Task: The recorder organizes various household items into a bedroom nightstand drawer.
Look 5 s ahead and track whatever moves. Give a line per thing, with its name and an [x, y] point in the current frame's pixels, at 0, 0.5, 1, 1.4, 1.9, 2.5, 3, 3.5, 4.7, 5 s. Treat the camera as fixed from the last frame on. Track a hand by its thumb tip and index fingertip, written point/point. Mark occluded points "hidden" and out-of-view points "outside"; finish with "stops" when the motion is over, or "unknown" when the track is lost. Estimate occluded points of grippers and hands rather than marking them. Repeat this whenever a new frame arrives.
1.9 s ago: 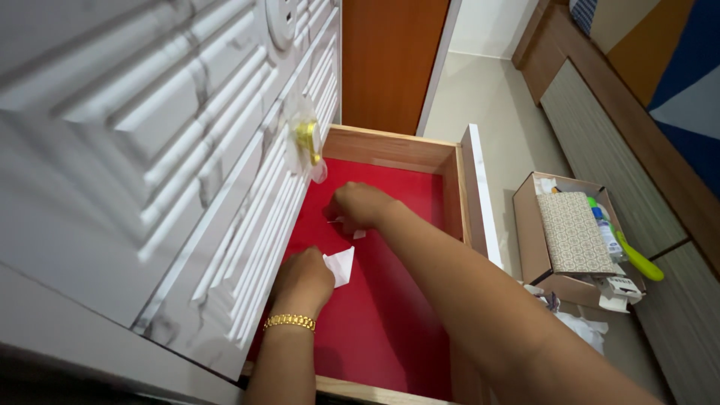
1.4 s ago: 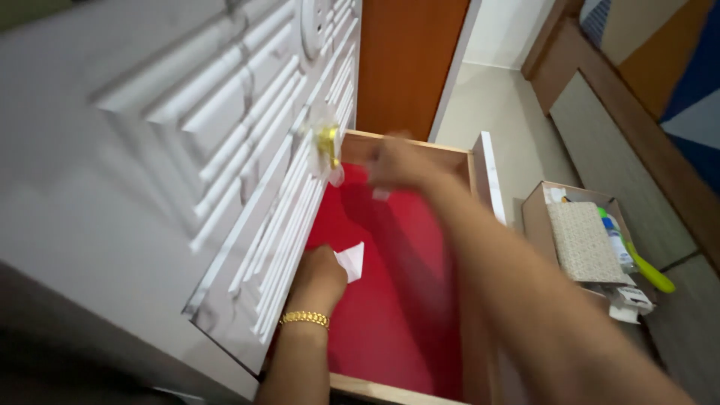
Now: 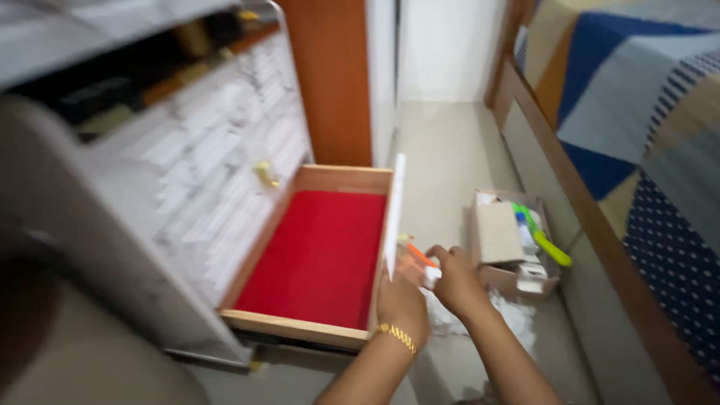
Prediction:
empty red-lined drawer: [317, 256] [280, 264] [264, 270] [235, 365] stops
cluttered red-lined drawer: [242, 202] [242, 202] [234, 211] [254, 207] [284, 216] [272, 210] [284, 227] stops
white perforated plastic lid: hidden hidden hidden [289, 208] [289, 208] [289, 208] [309, 207] [296, 187] [563, 113] [719, 69]
flat brown board: hidden hidden hidden hidden [206, 236] [206, 236] [187, 252] hidden [243, 230] hidden
red rounded hairbrush: hidden hidden hidden hidden hidden hidden hidden hidden [287, 133] [277, 153]
left hand: [415, 288]/[403, 272] [355, 294]/[350, 266] [321, 302]/[311, 283] [323, 284]/[295, 231] [408, 296]/[363, 244] [436, 313]/[398, 249] [283, 202]/[261, 180] [265, 192]/[240, 190] [312, 170]/[313, 138] [293, 203]/[285, 177]
right hand: [431, 279]/[431, 255] [284, 209]/[282, 176] [259, 191]/[261, 172] [329, 181]/[333, 167] [392, 193]/[391, 176] [407, 190]/[403, 170] [326, 185]/[354, 149] [320, 135]/[357, 122] unknown

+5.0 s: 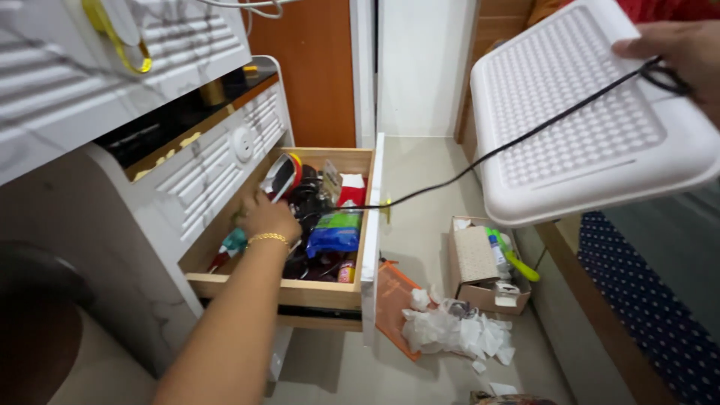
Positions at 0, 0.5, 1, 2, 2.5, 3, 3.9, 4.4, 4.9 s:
white perforated plastic lid: [585, 113] [526, 171] [486, 236] [447, 335] [447, 300] stops
teal glue gun: [234, 242] [212, 258] [270, 141] [481, 141] [492, 161] [452, 207] [528, 237] [456, 372] [456, 372]
dark green booklet: hidden hidden hidden [438, 107] [544, 156] [510, 227] [578, 231] [510, 314] [499, 325]
flat brown board: hidden hidden hidden hidden hidden [410, 227] [478, 245] [473, 309] [469, 347]
red rounded hairbrush: [281, 177] [281, 177] [326, 81] [429, 258] stops
black curling iron: [306, 202] [306, 202] [306, 202] [306, 202] [342, 207] [341, 225] [402, 175] [462, 289] [447, 318]
left hand: [292, 223]/[284, 200] [261, 227]/[260, 215] [275, 152]/[263, 119] [399, 122]/[400, 91] [486, 176]/[502, 135] [476, 231]/[474, 211] [396, 183]/[424, 160] [467, 304]/[480, 292] [447, 334]/[459, 320]
right hand: [615, 47]/[596, 47] [536, 120]/[540, 104] [491, 195]/[507, 165] [462, 314]/[469, 290] [553, 224]/[490, 211] [486, 214]/[460, 213] [541, 251]/[527, 246] [504, 329]/[504, 321] [500, 338]/[515, 321]

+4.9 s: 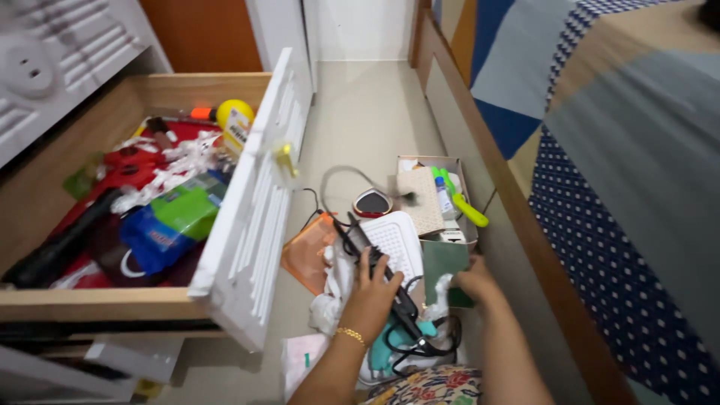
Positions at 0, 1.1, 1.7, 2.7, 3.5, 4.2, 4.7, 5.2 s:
dark green booklet: [447, 270] [345, 281] stops
flat brown board: [419, 292] [372, 289] stops
black curling iron: [380, 279] [292, 324] stops
blue and green packet: [171, 223] [171, 223] [177, 169] [269, 347] hidden hidden hidden hidden
yellow battery pack: [237, 129] [237, 129] [220, 120] [331, 324] hidden hidden hidden hidden
red pouch: [254, 148] [254, 148] [254, 148] [254, 148] [254, 148] [234, 156] [231, 127] [211, 121]
red and black item with white paper shreds: [126, 178] [126, 178] [126, 178] [126, 178] [126, 178] [126, 178] [115, 174] [128, 158]
left hand: [386, 291]/[399, 276] [374, 372]/[395, 361] [203, 207]/[165, 151] [277, 375]/[255, 331] [166, 148]/[167, 138] [209, 210]/[203, 161] [176, 134]/[188, 122] [187, 189]/[145, 139]
right hand: [449, 282]/[465, 262] [386, 212]/[398, 181] [230, 146]/[228, 91] [355, 307]/[355, 287] [207, 136]/[193, 93] [215, 181]/[237, 129] [230, 118]/[233, 107] [224, 100]/[228, 88]

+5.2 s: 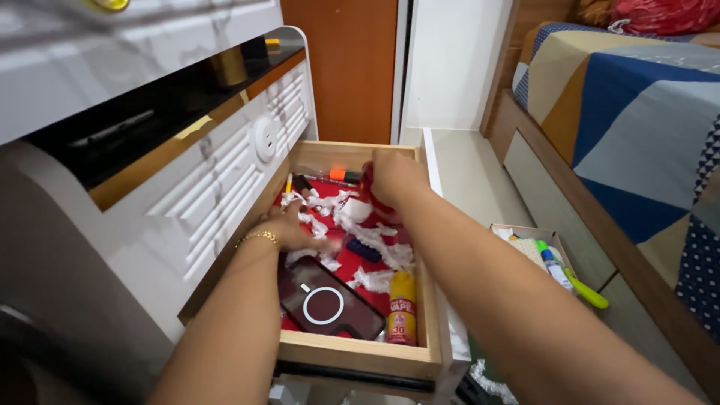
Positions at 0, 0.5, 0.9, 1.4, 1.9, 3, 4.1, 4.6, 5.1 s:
red pouch: [379, 194] [370, 211] [381, 145] [517, 253] [641, 352] outside outside outside hidden
red and black item with white paper shreds: [287, 214] [315, 217] [330, 164] [501, 159] [556, 346] outside outside outside hidden
yellow spray can: [402, 307] [402, 307] [402, 307] [402, 307] [402, 307] [402, 307] [410, 327] [376, 322] outside
left hand: [332, 247]/[293, 196] [327, 240]/[325, 197] [336, 179]/[325, 131] [547, 57]/[524, 47] [567, 358]/[544, 326] [477, 212]/[475, 204] [350, 276]/[341, 240] [341, 279]/[354, 248] [306, 62]/outside
right hand: [382, 174]/[383, 162] [374, 188]/[369, 180] [398, 133]/[390, 107] [625, 89]/[618, 62] [607, 335]/[602, 310] [493, 193]/[474, 161] [390, 309]/[402, 282] [380, 322]/[381, 304] outside

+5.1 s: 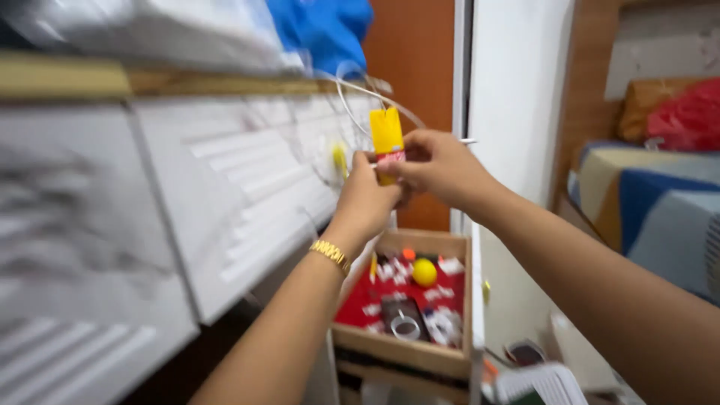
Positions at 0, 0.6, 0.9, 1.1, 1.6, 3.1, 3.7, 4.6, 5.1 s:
yellow spray can: [388, 146] outside outside hidden hidden hidden hidden hidden hidden
dark phone case with white ring: [404, 320] [404, 320] [404, 320] [404, 320] [414, 327] outside outside hidden hidden
small dark blue object: hidden [424, 302] [424, 302] [424, 302] hidden outside hidden hidden hidden
left hand: [412, 180]/[385, 158] [412, 153]/[399, 155] [414, 202]/[408, 196] [409, 286]/[401, 266] [416, 345]/[392, 288] outside [673, 315]/[635, 279] [376, 286]/[380, 279] [383, 293]/[383, 293]
right hand: [383, 165]/[391, 160] outside/[221, 1] [249, 0]/[282, 11] [385, 164]/[397, 164] [451, 359]/[425, 305] outside [636, 376]/[641, 341] [415, 270]/[412, 269] [422, 262]/[421, 265]

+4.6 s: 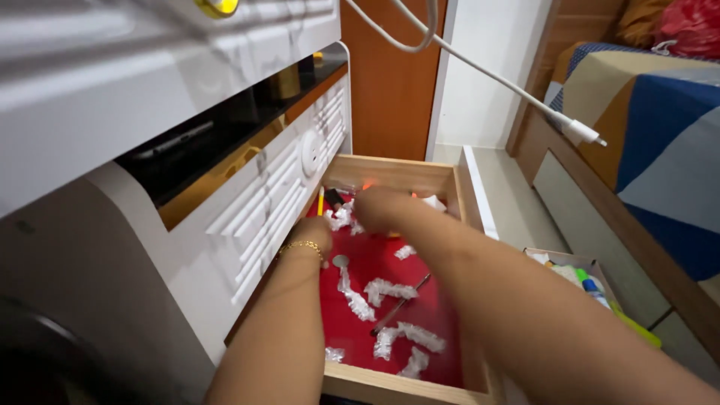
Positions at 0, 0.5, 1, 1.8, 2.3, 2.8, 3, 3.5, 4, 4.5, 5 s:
yellow ball: [389, 231] [390, 234] [394, 234] [379, 280] [367, 279] stops
yellow pen with white tip: [321, 201] [321, 201] [321, 201] [321, 201] [321, 201] [328, 216] [331, 211] [330, 231] [331, 203] [321, 217] [324, 206]
lip gloss tube with black cap: [334, 200] [334, 200] [334, 200] [334, 200] [334, 200] [334, 200] [354, 228] [352, 172] [368, 142] hidden hidden
black and orange highlighter: [382, 201] [382, 201] [382, 201] [382, 201] [382, 201] [382, 201] [382, 201] [382, 201] [382, 201] [385, 212] [388, 223]
left hand: [319, 243]/[325, 232] [329, 254]/[329, 252] [332, 278]/[333, 268] [329, 205]/[326, 194] [342, 236]/[346, 235] [321, 239]/[328, 228] [330, 237]/[330, 236] [317, 218]/[300, 211] [333, 234]/[300, 223] [319, 220]/[300, 216] [325, 221]/[307, 218]
right hand: [372, 224]/[369, 222] [383, 215]/[381, 217] [381, 213]/[379, 213] [370, 288]/[359, 264] [351, 233]/[342, 223] [359, 231]/[367, 233] [347, 263]/[361, 253] [337, 196]/[336, 214] [365, 167]/[364, 171] [369, 221]/[374, 217] [369, 215]/[369, 209]

